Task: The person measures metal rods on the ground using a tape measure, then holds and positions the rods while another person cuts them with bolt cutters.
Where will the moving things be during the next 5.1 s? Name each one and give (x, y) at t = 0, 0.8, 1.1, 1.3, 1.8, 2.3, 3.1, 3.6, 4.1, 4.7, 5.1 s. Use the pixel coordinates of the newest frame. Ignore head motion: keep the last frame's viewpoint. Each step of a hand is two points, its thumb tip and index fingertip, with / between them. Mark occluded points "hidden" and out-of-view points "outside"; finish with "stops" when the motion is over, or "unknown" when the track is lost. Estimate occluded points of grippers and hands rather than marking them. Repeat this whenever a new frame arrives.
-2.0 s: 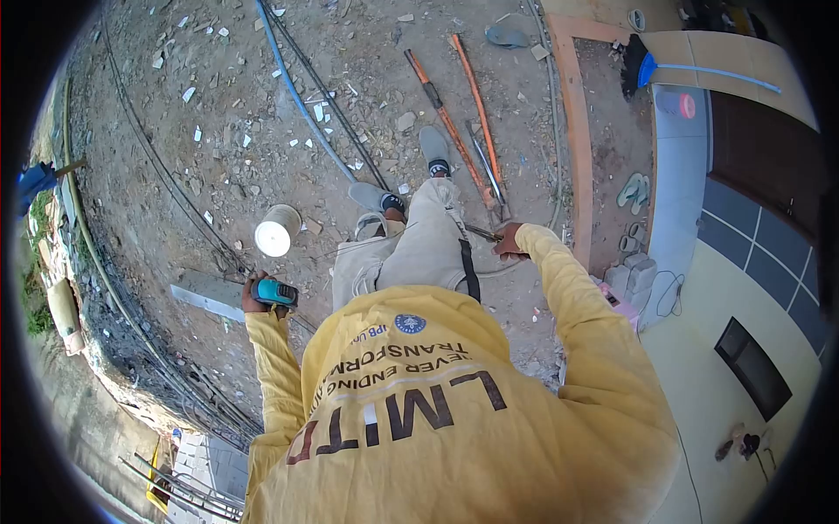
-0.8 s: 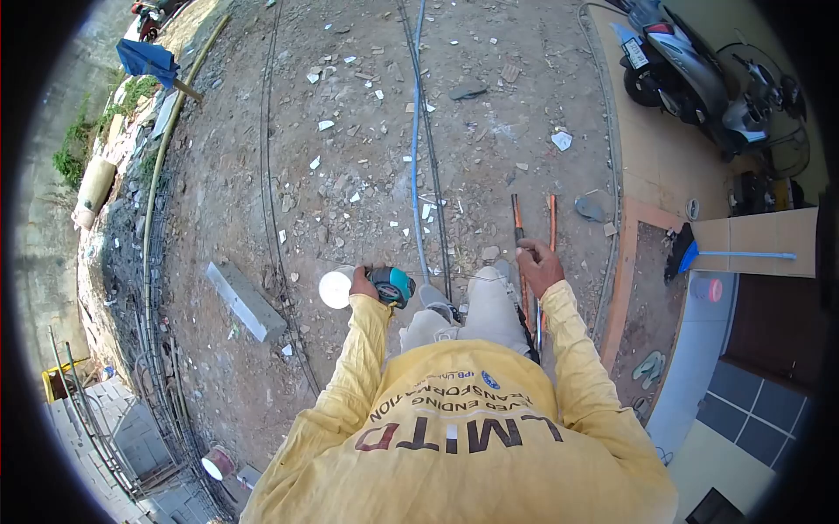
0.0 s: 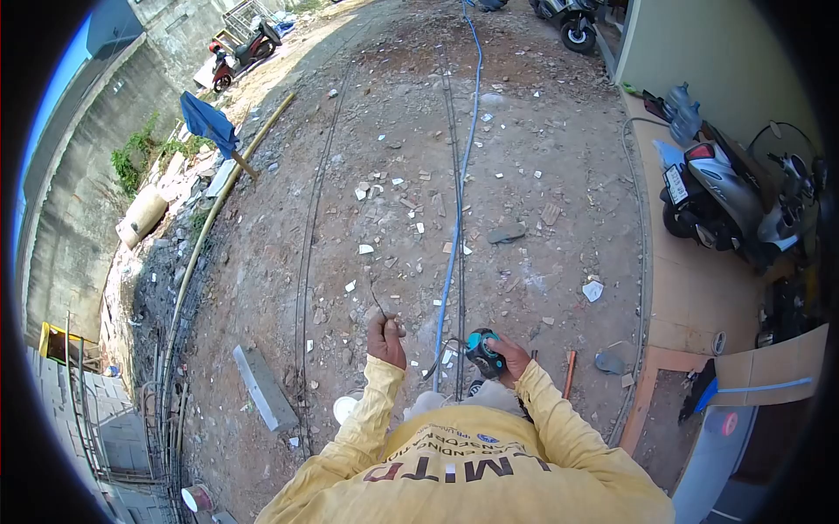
teal and black tape measure: (484, 352) (459, 259) (403, 220) (378, 208) (372, 210) (410, 182) (427, 185) (399, 168) (398, 168) (406, 186) (414, 212)
short thin metal rod: (378, 303) hidden hidden hidden (353, 188) (396, 142) (442, 153) (420, 140) (423, 148) (435, 127) (441, 148)
left hand: (391, 324)/(393, 316) (430, 252)/(432, 266) (388, 218)/(389, 234) (370, 207)/(361, 218) (363, 194)/(357, 205) (399, 163)/(400, 165) (426, 164)/(419, 164) (406, 151)/(398, 154) (406, 158)/(398, 158) (424, 134)/(411, 138) (428, 150)/(417, 155)
right hand: (491, 340)/(480, 332) (464, 257)/(465, 251) (403, 213)/(405, 209) (375, 204)/(387, 203) (383, 187)/(376, 199) (423, 169)/(406, 175) (445, 176)/(442, 174) (398, 151)/(404, 153) (388, 158)/(404, 157) (407, 171)/(411, 184) (418, 198)/(422, 213)

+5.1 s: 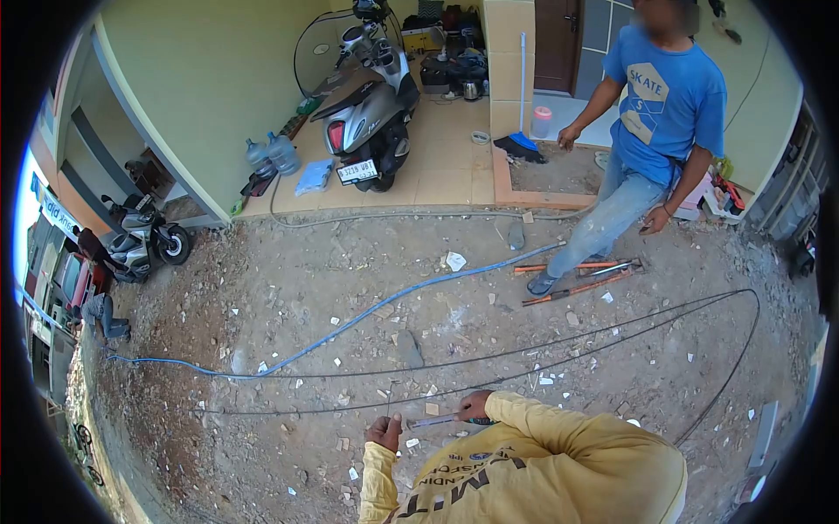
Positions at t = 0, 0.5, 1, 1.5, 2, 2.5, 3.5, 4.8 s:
teal and black tape measure: (477, 419) (508, 407) (510, 404) (510, 405) (512, 404) (515, 404) (512, 404) (509, 400)
short thin metal rod: (389, 401) (413, 422) hidden hidden hidden hidden hidden hidden
left hand: (396, 416)/(399, 431) (407, 430)/(417, 450) (414, 462)/(412, 467) (410, 468)/(408, 466) (423, 462)/(424, 463) (427, 461)/(428, 462) stops
right hand: (455, 421)/(464, 416) (486, 404)/(497, 397) stops

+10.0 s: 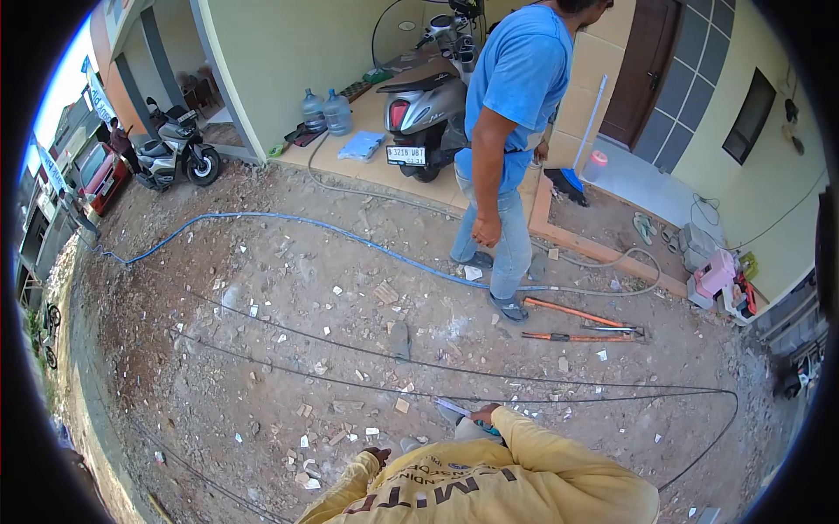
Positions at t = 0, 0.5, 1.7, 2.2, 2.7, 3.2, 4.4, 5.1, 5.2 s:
teal and black tape measure: (486, 427) (489, 426) (457, 430) (448, 438) (435, 447) (433, 454) (358, 390) (301, 338) (298, 331)
left hand: (392, 450)/(386, 459) (392, 450)/(386, 460) (412, 425)/(404, 420) (394, 439)/(387, 437) (382, 444)/(376, 430) (368, 441)/(365, 439) (274, 397)/(282, 400) (200, 379)/(206, 384) (181, 384)/(187, 388)
right hand: (464, 418)/(477, 419) (464, 418)/(476, 419) (431, 431)/(441, 426) (422, 440)/(432, 433) (415, 448)/(427, 441) (409, 449)/(424, 445) (346, 390)/(356, 390) (298, 348)/(308, 349) (302, 343)/(312, 343)

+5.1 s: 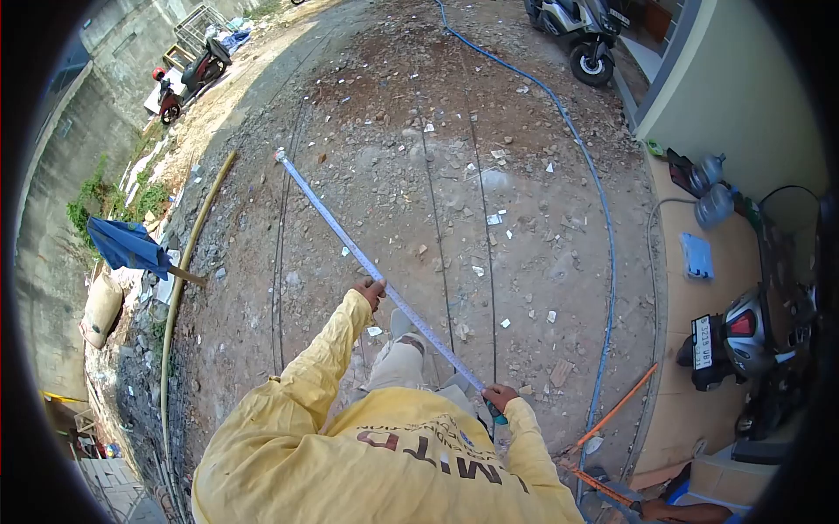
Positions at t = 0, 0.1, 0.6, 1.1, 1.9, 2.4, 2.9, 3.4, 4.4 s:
teal and black tape measure: (497, 411) (504, 407) (480, 372) (484, 334) (477, 272) (528, 329) (524, 305) (494, 222) (490, 217)
left hand: (383, 280)/(382, 289) (360, 247)/(361, 258) (375, 175)/(375, 183) (352, 252)/(351, 261) (474, 220)/(470, 228) (456, 149)/(454, 156) (479, 142)/(477, 151) (492, 143)/(489, 150) (480, 131)/(479, 136)
right hand: (482, 392)/(484, 394) (490, 390)/(493, 392) (470, 348)/(473, 355) (481, 315)/(477, 325) (476, 247)/(470, 258) (522, 316)/(523, 326) (518, 319)/(518, 325) (494, 213)/(494, 226) (489, 209)/(486, 219)

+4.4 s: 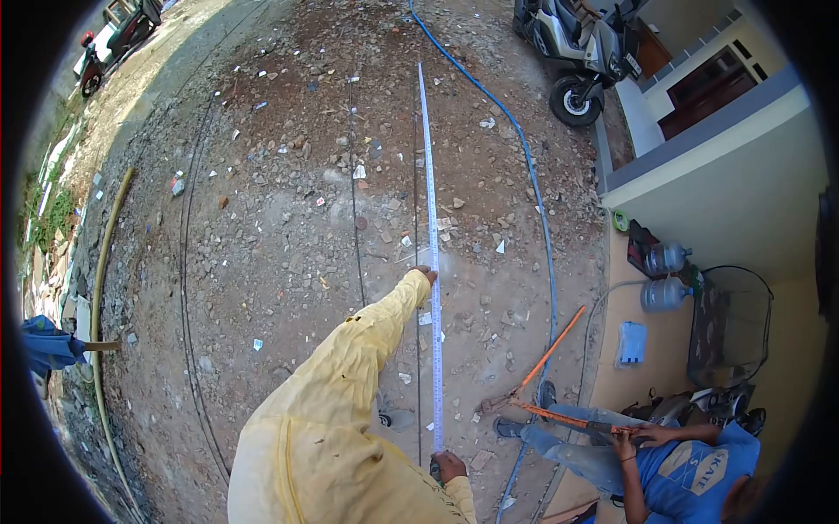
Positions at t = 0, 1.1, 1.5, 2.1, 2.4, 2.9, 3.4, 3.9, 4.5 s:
right hand: (437, 455)/(432, 458) (429, 436)/(423, 439) stops

